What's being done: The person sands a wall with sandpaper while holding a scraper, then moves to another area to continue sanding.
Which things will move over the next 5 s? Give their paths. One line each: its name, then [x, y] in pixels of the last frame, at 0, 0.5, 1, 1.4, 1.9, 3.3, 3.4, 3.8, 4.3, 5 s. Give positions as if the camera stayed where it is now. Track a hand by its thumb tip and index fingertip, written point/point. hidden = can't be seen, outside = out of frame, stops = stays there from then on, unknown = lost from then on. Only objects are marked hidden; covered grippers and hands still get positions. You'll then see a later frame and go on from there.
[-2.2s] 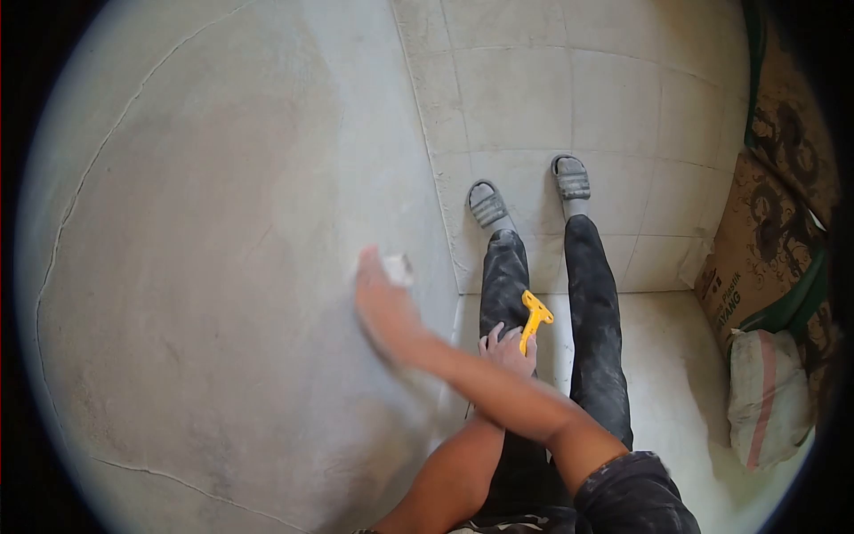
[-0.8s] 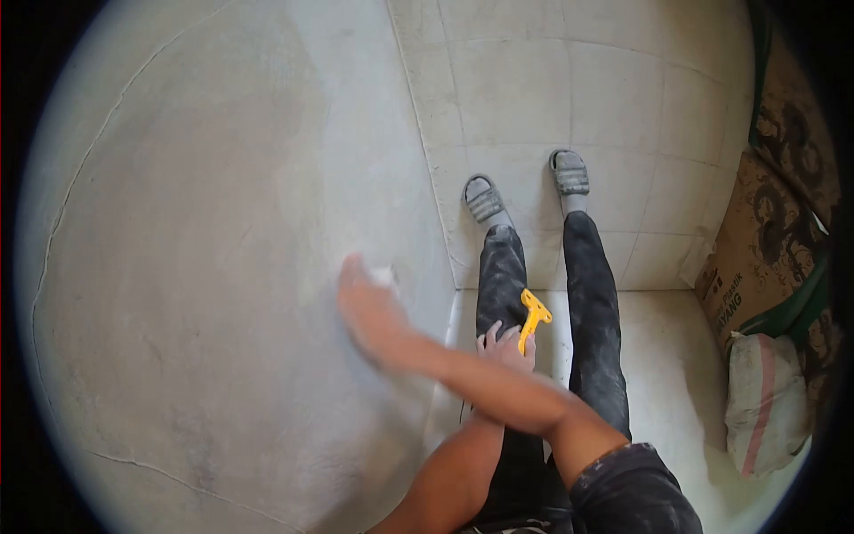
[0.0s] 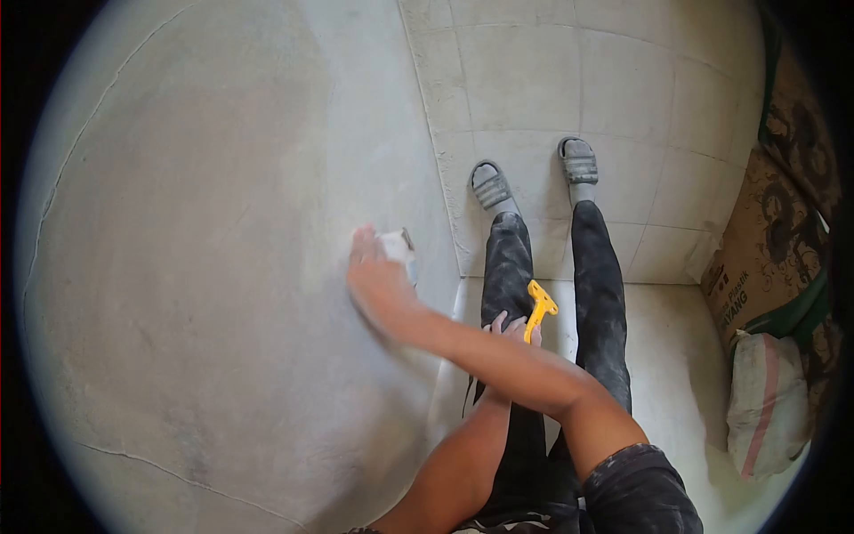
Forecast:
folded brown sandpaper: [392, 251] [400, 272] [409, 275] [388, 256] [387, 258] [371, 291] [390, 262] [368, 294] [369, 289] [359, 298]
right hand: [372, 272]/[362, 234] [405, 256]/[399, 235] [399, 279]/[400, 262] [388, 264]/[387, 247] [377, 300]/[373, 264] [337, 323]/[351, 293] [355, 290]/[374, 271] [344, 295]/[361, 284] [345, 314]/[349, 288] [331, 308]/[352, 287]

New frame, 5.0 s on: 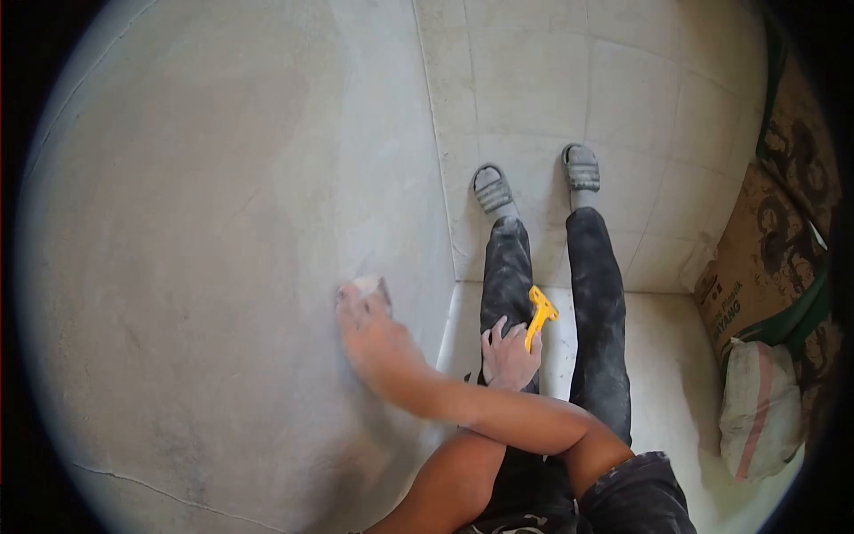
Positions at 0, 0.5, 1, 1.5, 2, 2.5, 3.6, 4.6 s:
folded brown sandpaper: [366, 294] [373, 308] [374, 302] [381, 291] [392, 277] [401, 257] [393, 259] [381, 278]
right hand: [335, 302]/[356, 282] [366, 339]/[355, 306] [359, 332]/[353, 298] [360, 332]/[361, 302] [368, 302]/[374, 272] [371, 278]/[382, 257] [367, 266]/[384, 269] [356, 282]/[372, 278]

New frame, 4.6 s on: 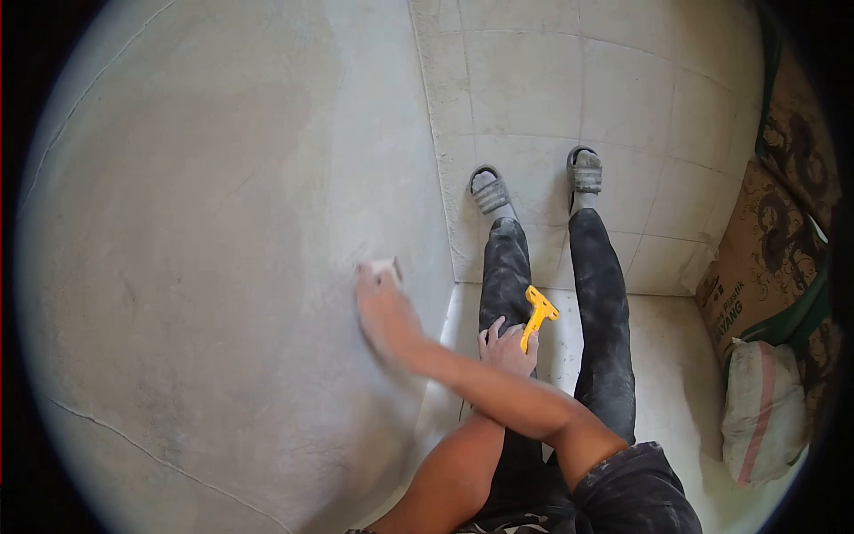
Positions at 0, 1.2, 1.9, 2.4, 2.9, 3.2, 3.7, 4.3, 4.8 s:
folded brown sandpaper: [380, 275] [369, 209] [366, 202] [355, 192] [357, 174] [361, 193] [367, 261] [360, 253] [361, 185]
right hand: [355, 279]/[371, 276] [351, 198]/[371, 214] [353, 244]/[332, 199] [348, 244]/[326, 190] [353, 232]/[332, 178] [358, 248]/[335, 193] [370, 298]/[337, 249] [347, 295]/[322, 259] [350, 251]/[330, 203]

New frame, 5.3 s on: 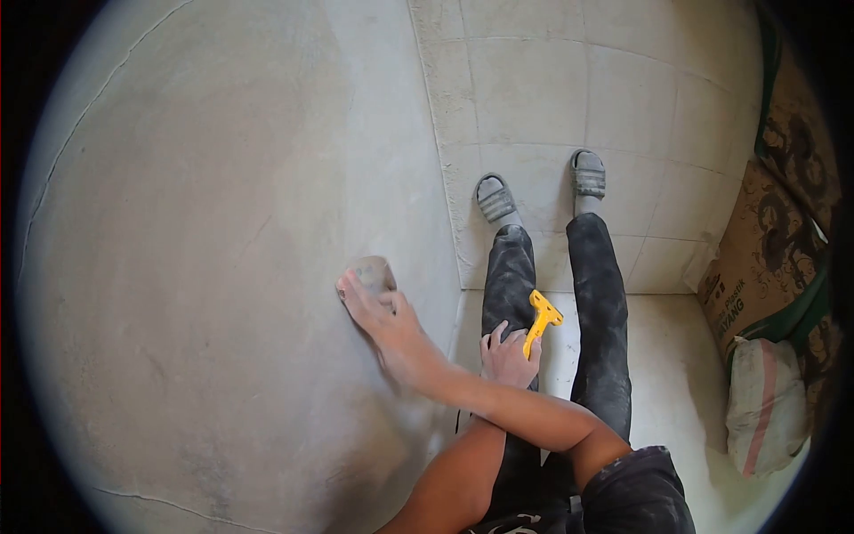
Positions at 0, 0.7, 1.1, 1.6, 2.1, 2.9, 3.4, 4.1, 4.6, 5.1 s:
folded brown sandpaper: [370, 280] [380, 208] [372, 277] [364, 279] [350, 285] [376, 240] [379, 250] [403, 236] [648, 373] hidden
yellow scraper: [542, 318] [543, 316] [545, 315] [543, 316] [545, 316] [546, 315] [549, 313] [548, 309] [538, 317] outside
left hand: [535, 342]/[525, 333] [536, 339]/[526, 331] [539, 336]/[528, 327] [537, 337]/[527, 329] [538, 337]/[528, 328] [538, 336]/[528, 327] [538, 336]/[529, 329] [543, 336]/[532, 329] [539, 337]/[525, 340] outside
right hand: [370, 308]/[340, 261] [373, 263]/[352, 215] [369, 318]/[345, 276] [362, 291]/[353, 247] [346, 315]/[336, 268] [359, 275]/[355, 226] [360, 274]/[372, 237] [399, 246]/[396, 206] [656, 383]/[648, 355] unknown

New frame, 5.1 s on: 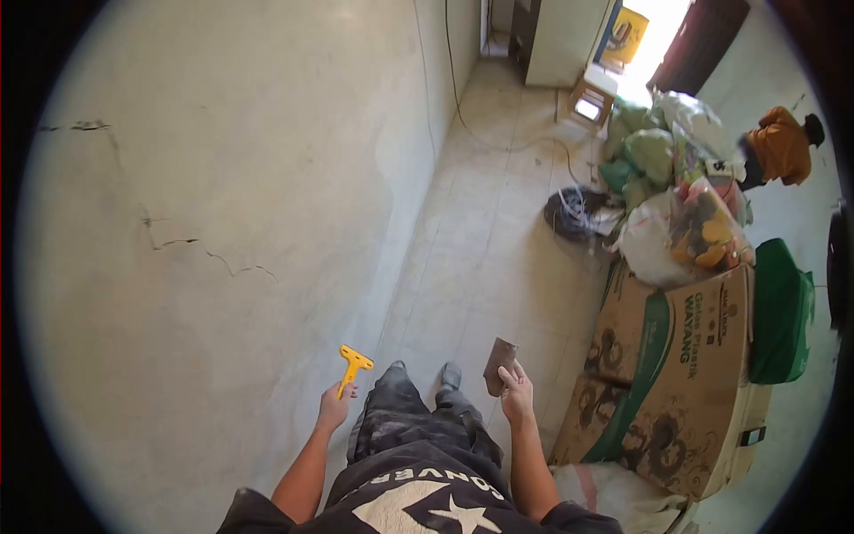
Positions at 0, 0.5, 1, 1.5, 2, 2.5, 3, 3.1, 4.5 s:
folded brown sandpaper: [500, 366] [495, 251] [507, 148] [499, 159] [512, 173] [533, 223] [523, 308] [533, 320] [535, 395]
yellow scraper: [352, 367] [440, 262] [487, 150] [465, 165] [518, 171] [502, 247] [493, 326] [484, 325] [504, 246]
left hand: [351, 389]/[354, 394] [427, 281]/[429, 264] [475, 170]/[477, 154] [473, 178]/[457, 173] [535, 183]/[512, 184] [519, 260]/[498, 257] [525, 314]/[530, 303] [533, 322]/[536, 311] [542, 404]/[518, 405]
right hand: [503, 369]/[506, 355] [499, 253]/[493, 236] [504, 169]/[498, 135] [505, 164]/[490, 155] [520, 175]/[497, 175] [539, 207]/[506, 210] [523, 291]/[500, 287] [518, 298]/[501, 299] [494, 243]/[501, 251]

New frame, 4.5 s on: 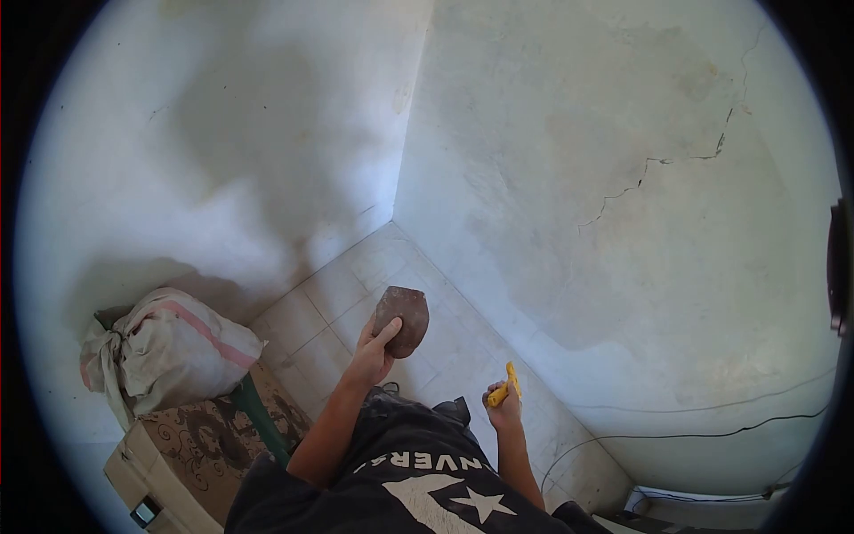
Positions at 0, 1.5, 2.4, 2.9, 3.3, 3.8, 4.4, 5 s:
folded brown sandpaper: [402, 320] [487, 187] [476, 207] [488, 219] [491, 222] [468, 210] [451, 202] [490, 224]
yellow scraper: [506, 387] [548, 331] [518, 329] [504, 328] stops
left hand: [394, 319]/[399, 305] [502, 196]/[495, 197] [489, 212]/[485, 212] [494, 224]/[485, 221] [498, 226]/[487, 220] [478, 217]/[470, 214] [457, 210]/[450, 204] [496, 228]/[491, 219]
right hand: [512, 379]/[503, 383] [546, 333]/[549, 335] [516, 336]/[520, 325] [501, 339]/[512, 328] [505, 344]/[512, 334] [513, 344]/[517, 333] [513, 344]/[515, 333] [505, 343]/[508, 332]

